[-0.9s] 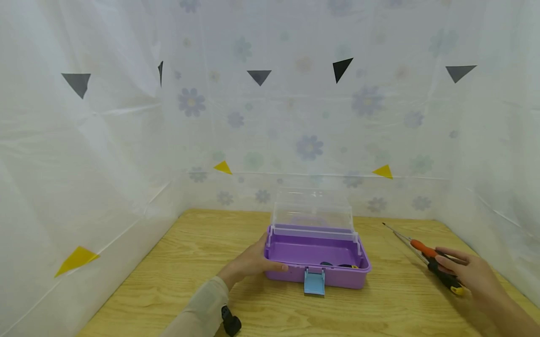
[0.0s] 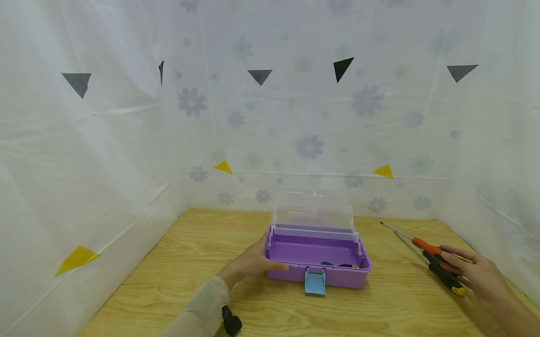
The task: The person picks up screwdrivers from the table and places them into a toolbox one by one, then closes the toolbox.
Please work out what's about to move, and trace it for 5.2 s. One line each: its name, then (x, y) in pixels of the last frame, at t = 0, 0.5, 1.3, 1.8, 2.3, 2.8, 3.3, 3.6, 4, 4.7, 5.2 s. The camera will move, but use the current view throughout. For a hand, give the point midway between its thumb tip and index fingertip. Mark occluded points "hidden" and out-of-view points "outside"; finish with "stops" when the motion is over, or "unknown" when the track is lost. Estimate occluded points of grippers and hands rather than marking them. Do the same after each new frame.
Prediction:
orange and black handled screwdriver: (419, 242) (413, 238) (403, 234) (391, 237) (377, 240) (363, 241) (351, 241) (344, 245) (340, 256) (324, 250) (324, 250)
right hand: (443, 248) (438, 246) (430, 243) (420, 243) (405, 243) (390, 242) (378, 241) (371, 241) (361, 246) stops

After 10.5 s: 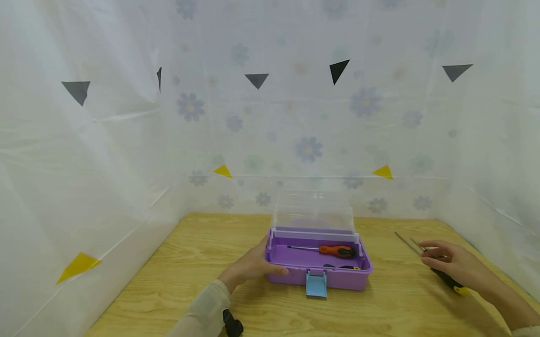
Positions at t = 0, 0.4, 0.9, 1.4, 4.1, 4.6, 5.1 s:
long black screwdriver with yellow end: (433, 268) (433, 268) (433, 268) (434, 266) (436, 250) (436, 246) (432, 242)
right hand: (423, 252) (432, 257) (443, 265) (445, 277) (452, 256) (455, 249) unknown

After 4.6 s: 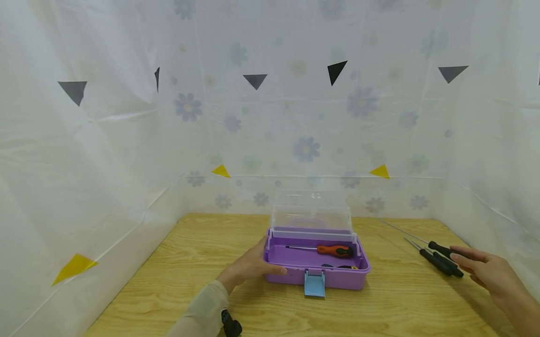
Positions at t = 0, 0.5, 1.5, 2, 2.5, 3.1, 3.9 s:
long black screwdriver with yellow end: (433, 245) (428, 241) (419, 234) (396, 233) (382, 234) (365, 234) (348, 238)

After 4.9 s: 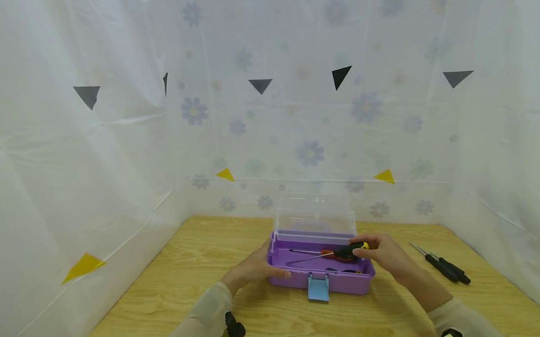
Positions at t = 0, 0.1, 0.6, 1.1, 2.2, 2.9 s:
long black screwdriver with yellow end: hidden (337, 252) (334, 267) stops

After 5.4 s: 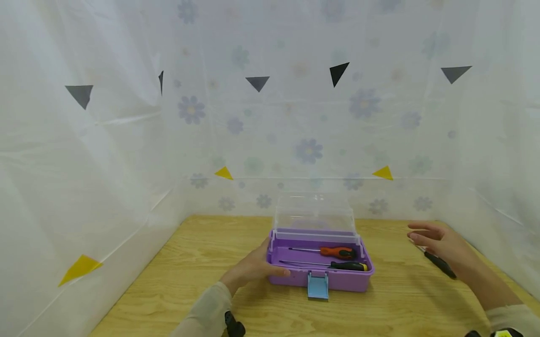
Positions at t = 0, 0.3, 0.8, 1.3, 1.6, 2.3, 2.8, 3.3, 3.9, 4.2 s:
right hand: (411, 231) (418, 234) (430, 241) (436, 245) (439, 245) (440, 258) (441, 265) stops

